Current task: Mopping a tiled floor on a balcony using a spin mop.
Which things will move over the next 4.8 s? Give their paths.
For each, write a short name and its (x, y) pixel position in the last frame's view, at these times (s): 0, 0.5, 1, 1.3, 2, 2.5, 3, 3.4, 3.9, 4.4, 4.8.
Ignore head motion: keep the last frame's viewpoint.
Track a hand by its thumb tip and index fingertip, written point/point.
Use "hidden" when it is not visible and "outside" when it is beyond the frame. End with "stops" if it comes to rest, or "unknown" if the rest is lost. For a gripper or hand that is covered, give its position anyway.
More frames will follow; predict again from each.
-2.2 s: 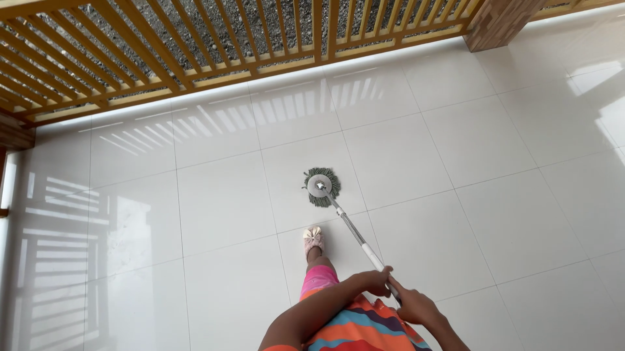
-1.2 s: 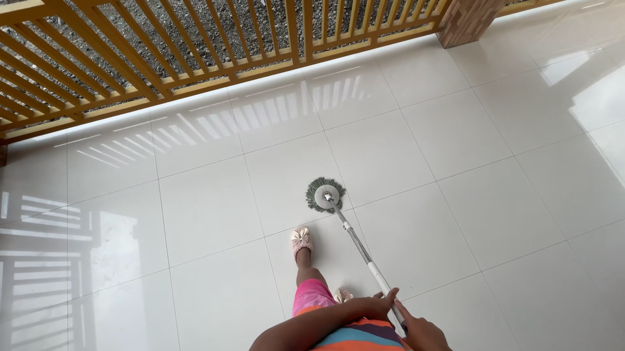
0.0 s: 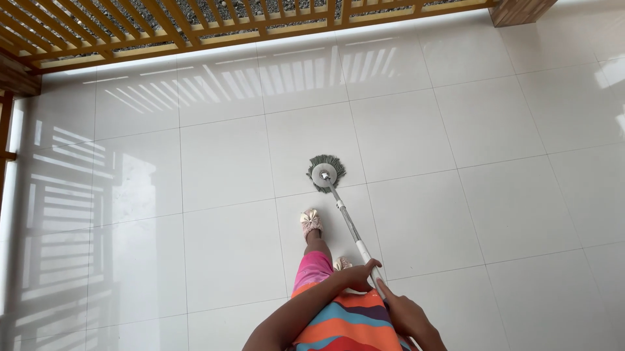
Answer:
spin mop with green fringed head: (340, 204) (322, 171) (331, 204) (310, 162) (324, 154) (334, 115) (325, 177) (316, 206) (313, 220) (294, 191) (290, 213)
left hand: (371, 288)/(380, 263) (354, 266)/(363, 245) (368, 294)/(382, 272) (348, 247)/(347, 215) (352, 246)/(357, 216) (327, 194)/(340, 176) (343, 267)/(360, 249) (346, 290)/(354, 264) (358, 317)/(364, 292) (334, 278)/(340, 256) (346, 306)/(350, 278)
right hand: (377, 307)/(377, 273) (359, 267)/(350, 235) (375, 303)/(376, 271) (347, 252)/(344, 220) (360, 256)/(363, 228) (332, 199)/(339, 176) (350, 286)/(352, 250) (346, 311)/(346, 276) (367, 339)/(358, 294) (332, 296)/(328, 260) (358, 321)/(338, 280)

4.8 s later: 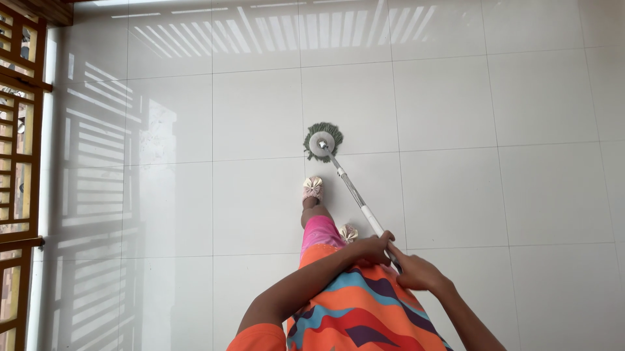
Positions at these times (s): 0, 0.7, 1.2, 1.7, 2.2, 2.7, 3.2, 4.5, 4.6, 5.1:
spin mop with green fringed head: (340, 172) (299, 98) (328, 146) (328, 124) (295, 194) (264, 133) (242, 141) (242, 158) (244, 136) (242, 75)
left hand: (388, 267)/(391, 242) (323, 177)/(321, 151) (340, 240)/(358, 214) (318, 212)/(332, 197) (311, 292)/(330, 275) (273, 225)/(288, 202) (248, 230)/(267, 215) (246, 251)/(269, 231) (253, 225)/(270, 201) (248, 163)/(256, 136)
right hand: (403, 280)/(384, 242) (322, 178)/(324, 157) (342, 254)/(349, 223) (318, 220)/(325, 198) (312, 301)/(320, 274) (265, 228)/(275, 208) (228, 235)/(244, 210) (229, 259)/(251, 227) (242, 232)/(253, 200) (242, 164)/(256, 142)

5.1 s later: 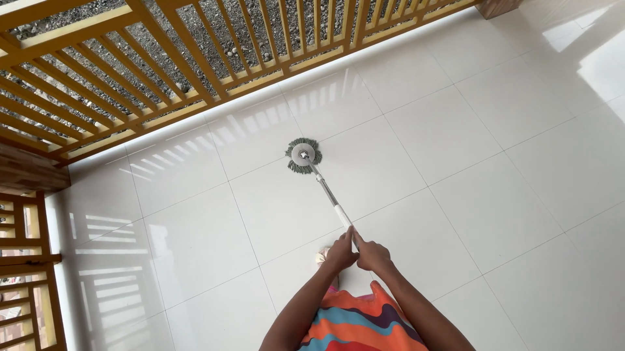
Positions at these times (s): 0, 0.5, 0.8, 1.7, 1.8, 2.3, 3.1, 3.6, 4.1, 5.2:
spin mop with green fringed head: (319, 177) (328, 186) (319, 166) (368, 200) (367, 200) (382, 270) (363, 247) (354, 234) (330, 193) (330, 185)
left hand: (360, 257)/(352, 227) (369, 264)/(367, 233) (354, 245)/(353, 216) (408, 295)/(412, 262) (408, 299)/(411, 267) outside/(462, 338) (425, 340)/(420, 308) (410, 323)/(409, 294) (364, 280)/(361, 248) (373, 266)/(366, 234)
right hand: (358, 260)/(356, 233) (364, 274)/(363, 241) (356, 249)/(356, 221) (411, 293)/(402, 258) (412, 297)/(402, 263) outside/(459, 343) outside/(421, 318) (417, 340)/(407, 301) (371, 279)/(366, 249) (376, 263)/(372, 235)

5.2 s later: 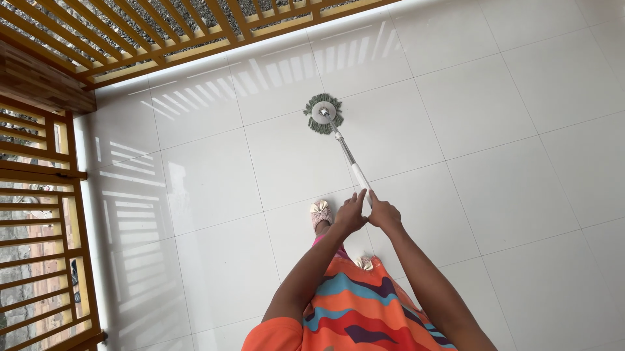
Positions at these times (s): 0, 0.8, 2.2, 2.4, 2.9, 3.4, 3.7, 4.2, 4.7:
spin mop with green fringed head: (338, 136) (359, 177) (355, 190) (362, 207) (355, 191) (358, 196) (363, 208) (354, 171) (369, 205)
left hand: (367, 221)/(366, 190) (388, 283)/(377, 277) (389, 285)/(392, 255) (401, 307)/(403, 272) (391, 283)/(389, 253) (400, 286)/(397, 252) (398, 303)/(402, 268) (385, 255)/(389, 225) (404, 292)/(412, 265)
right hand: (370, 219)/(372, 193) (391, 280)/(396, 248) (392, 288)/(392, 258) (406, 317)/(402, 279) (391, 296)/(388, 258) (398, 300)/(394, 262) (402, 312)/(401, 275) (395, 254)/(389, 226) (414, 302)/(408, 268)

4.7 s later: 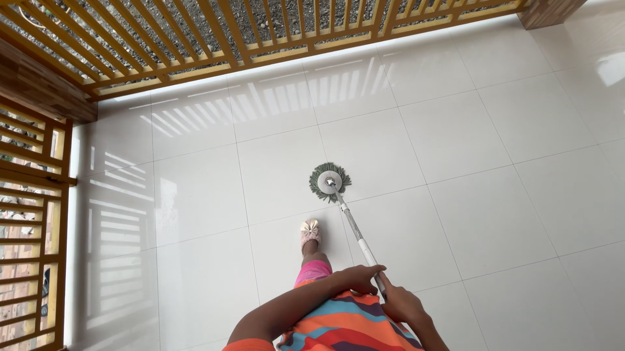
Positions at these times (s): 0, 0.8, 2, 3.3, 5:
spin mop with green fringed head: (344, 207) (328, 171) (300, 143) (286, 229) (302, 184)
left hand: (373, 292)/(383, 268) (351, 260)/(358, 232) (317, 224)/(319, 199) (268, 331)/(291, 305) unknown
right hand: (382, 301)/(379, 269) (362, 265)/(359, 234) (319, 224)/(324, 198) (258, 348)/(277, 312) (324, 284)/(327, 254)

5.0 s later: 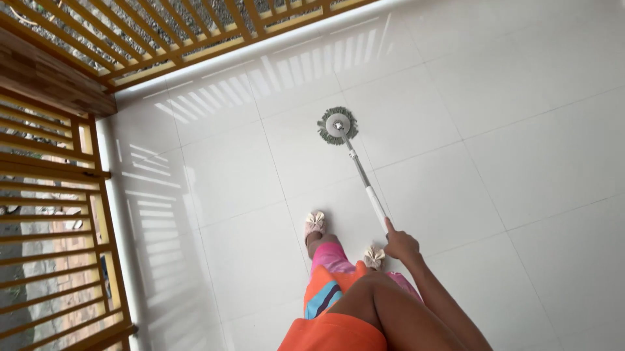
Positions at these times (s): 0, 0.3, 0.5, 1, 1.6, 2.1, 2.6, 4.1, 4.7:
spin mop with green fringed head: (353, 153) (370, 197) (371, 192) (346, 117) (371, 190) (361, 170) (383, 195) (386, 197) (394, 194)
right hand: (387, 249)/(385, 221) (422, 298)/(419, 278) (421, 289)/(418, 261) (365, 197)/(369, 172) (422, 289)/(420, 259) (399, 262)/(392, 230) (427, 294)/(421, 261) (427, 280)/(429, 260) (440, 281)/(438, 264)

